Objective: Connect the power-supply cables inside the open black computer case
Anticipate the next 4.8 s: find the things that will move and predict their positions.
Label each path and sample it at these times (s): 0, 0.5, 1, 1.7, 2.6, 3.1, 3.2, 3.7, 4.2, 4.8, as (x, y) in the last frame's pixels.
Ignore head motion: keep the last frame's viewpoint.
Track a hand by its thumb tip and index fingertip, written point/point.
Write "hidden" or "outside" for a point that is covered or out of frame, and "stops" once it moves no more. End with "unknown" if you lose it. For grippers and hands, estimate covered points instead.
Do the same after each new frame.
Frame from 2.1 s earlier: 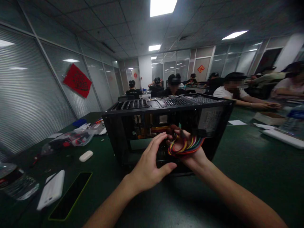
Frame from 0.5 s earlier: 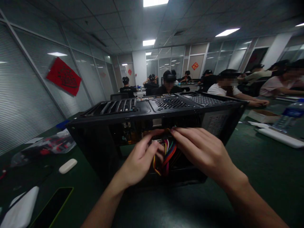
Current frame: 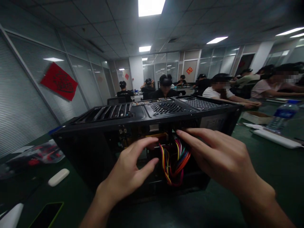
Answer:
multicolored power-supply cable bundle: (174, 160) (164, 163) (157, 162) (157, 161) (155, 160) (156, 159) stops
left hand: (155, 159)/(157, 141) (156, 150)/(159, 148) (152, 153)/(155, 150) (151, 152)/(149, 151) (151, 151)/(153, 148) (150, 150)/(153, 148) (151, 150)/(153, 148) (149, 151)/(151, 150) (149, 151)/(150, 153) (151, 151)/(151, 153)
right hand: (193, 145)/(177, 133) (178, 150)/(164, 141) (166, 152)/(162, 152) (163, 153)/(161, 152) (161, 154)/(160, 155) (161, 152)/(157, 151) (162, 152)/(157, 150) (161, 150)/(157, 149) stops

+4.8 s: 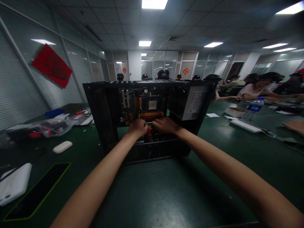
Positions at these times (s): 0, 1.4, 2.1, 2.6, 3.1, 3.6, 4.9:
left hand: (148, 125)/(147, 128) (150, 124)/(147, 128) (148, 124)/(146, 126) (148, 123)/(145, 127) (148, 128)/(146, 130) (146, 129)/(147, 128) (149, 133)/(150, 134)
right hand: (155, 126)/(155, 125) (155, 125)/(158, 123) (155, 124)/(158, 125) (157, 125)/(160, 126) (152, 123)/(151, 123) (146, 130)/(145, 127) (148, 131)/(147, 127)

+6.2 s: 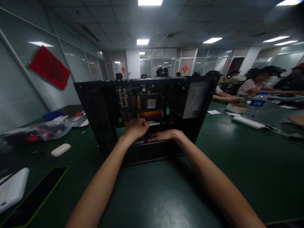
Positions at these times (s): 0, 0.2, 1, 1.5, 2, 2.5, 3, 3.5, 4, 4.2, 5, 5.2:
multicolored power-supply cable bundle: (159, 132) (159, 131) (154, 129) (163, 119) (159, 130) (152, 121) (156, 120) (155, 120) (153, 123) (154, 122) (157, 122) (156, 125)
left hand: (147, 125)/(145, 129) (148, 123)/(145, 128) (143, 114)/(142, 119) (153, 121)/(156, 117) (158, 122)/(157, 121) (150, 110)/(149, 109) (153, 112)/(151, 115) (150, 112)/(148, 114) (150, 113)/(151, 110) (149, 115)/(153, 109) (144, 113)/(144, 110) (145, 117)/(147, 115)
right hand: (148, 142)/(148, 140) (147, 142)/(149, 141) (152, 117)/(156, 125) (163, 104)/(164, 116) (157, 115)/(165, 126) (156, 118)/(154, 119) (157, 119)/(156, 124) (156, 116)/(154, 121) (162, 118)/(144, 110) (160, 116)/(147, 107) (157, 113)/(154, 112) (155, 118)/(152, 116)

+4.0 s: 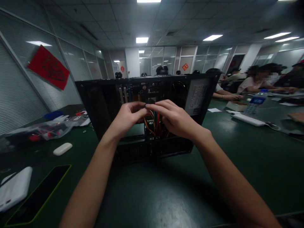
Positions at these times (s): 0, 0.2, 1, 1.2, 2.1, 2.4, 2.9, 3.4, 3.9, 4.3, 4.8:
multicolored power-supply cable bundle: (154, 121) (155, 120) (158, 120) (156, 123) (154, 129) (153, 129) stops
left hand: (151, 111)/(151, 108) (150, 113)/(153, 107) (144, 111)/(145, 108) (145, 115)/(147, 113) (149, 123)/(147, 123) (148, 123)/(147, 124) (147, 122)/(146, 124) (147, 122)/(147, 124) (148, 122)/(147, 124) stops
right hand: (162, 116)/(145, 107) (160, 114)/(148, 105) (158, 111)/(155, 110) (156, 116)/(153, 114) (158, 126)/(154, 125) (158, 126)/(155, 126) (158, 126)/(155, 126) (158, 127)/(154, 126) (158, 128)/(154, 126) stops

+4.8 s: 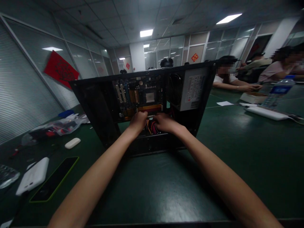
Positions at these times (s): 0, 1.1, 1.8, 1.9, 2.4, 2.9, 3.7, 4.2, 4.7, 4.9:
left hand: (147, 120)/(146, 118) (146, 119)/(147, 120) (147, 120)/(145, 119) (146, 119)/(144, 120) (148, 121)/(147, 124) (148, 121)/(147, 124) (147, 120)/(146, 122) (147, 120)/(147, 120) (147, 125)/(148, 122) (147, 125)/(148, 123)
right hand: (157, 123)/(154, 124) (156, 124)/(154, 124) (155, 121)/(153, 121) (155, 121)/(153, 120) (152, 119)/(150, 118) (153, 118)/(152, 118) (155, 118)/(155, 117) (157, 118)/(155, 118) (147, 123)/(147, 124) (147, 124)/(148, 125)

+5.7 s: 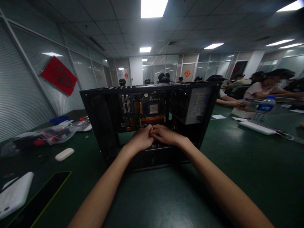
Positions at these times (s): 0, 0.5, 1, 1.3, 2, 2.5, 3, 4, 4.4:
multicolored power-supply cable bundle: (155, 141) (158, 141) (162, 139) (158, 136) (157, 138) (163, 139) (164, 141) stops
left hand: (150, 137)/(152, 135) (150, 138)/(150, 138) (150, 138)/(150, 138) (156, 127)/(154, 133) (154, 145)/(157, 138) (161, 145)/(163, 124) (162, 145)/(165, 122) (156, 145)/(163, 127) (156, 144)/(162, 127)
right hand: (151, 136)/(150, 139) (156, 147)/(158, 148) (157, 145)/(160, 146) (154, 123)/(158, 132) (152, 122)/(155, 133) (155, 126)/(156, 135) (155, 129)/(153, 131) (151, 133)/(146, 127) (154, 141)/(145, 123)

